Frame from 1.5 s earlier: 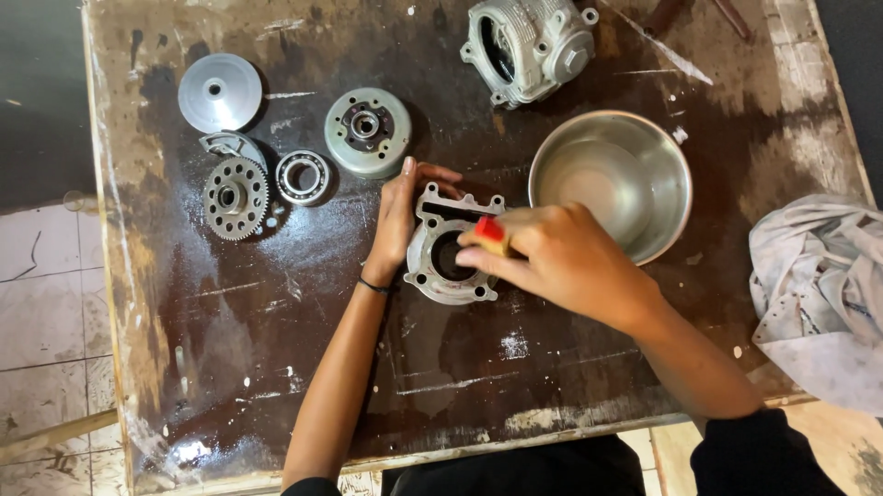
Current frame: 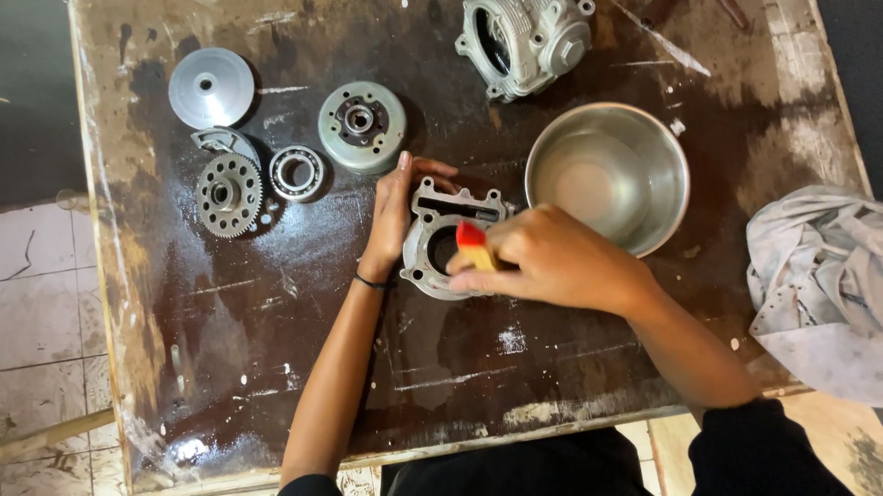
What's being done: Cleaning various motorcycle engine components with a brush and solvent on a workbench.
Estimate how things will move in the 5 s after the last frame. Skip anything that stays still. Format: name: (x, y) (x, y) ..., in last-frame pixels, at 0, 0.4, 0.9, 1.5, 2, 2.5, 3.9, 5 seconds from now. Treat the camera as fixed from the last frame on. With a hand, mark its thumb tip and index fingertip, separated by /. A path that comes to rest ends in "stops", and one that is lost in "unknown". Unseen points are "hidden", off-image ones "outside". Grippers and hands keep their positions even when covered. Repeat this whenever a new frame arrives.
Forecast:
wooden brush with red-tipped handle: (479, 255) (474, 237) (480, 240) (478, 241) (469, 267) (457, 288) (489, 220) (481, 193)
right hand: (461, 278)/(468, 264) (458, 270)/(482, 265) (459, 265)/(481, 255) (460, 270)/(484, 260) (450, 293)/(494, 283) (428, 321)/(441, 297) (462, 243)/(466, 227) (445, 225)/(444, 211)

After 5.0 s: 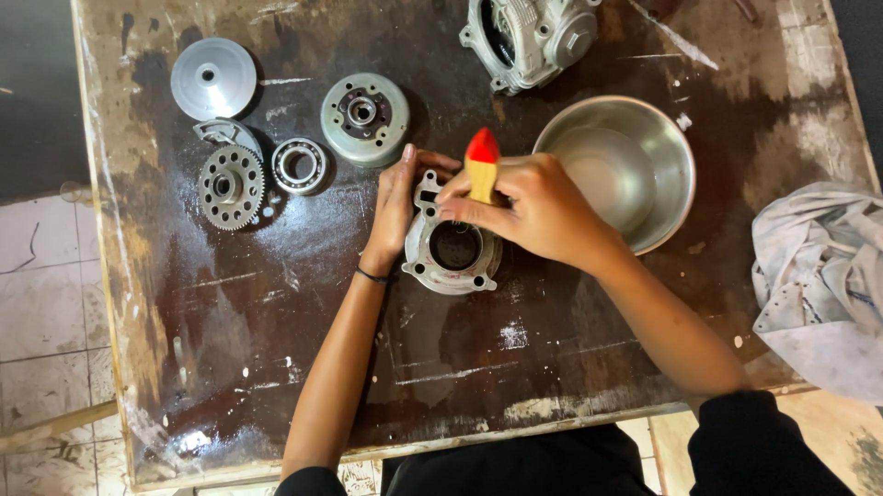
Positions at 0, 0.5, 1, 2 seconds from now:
wooden brush with red-tipped handle: (481, 186) (405, 239) (370, 209) (372, 204)
right hand: (444, 218)/(444, 204) (379, 252)/(384, 251) (349, 231)/(395, 241) (356, 223)/(401, 243)

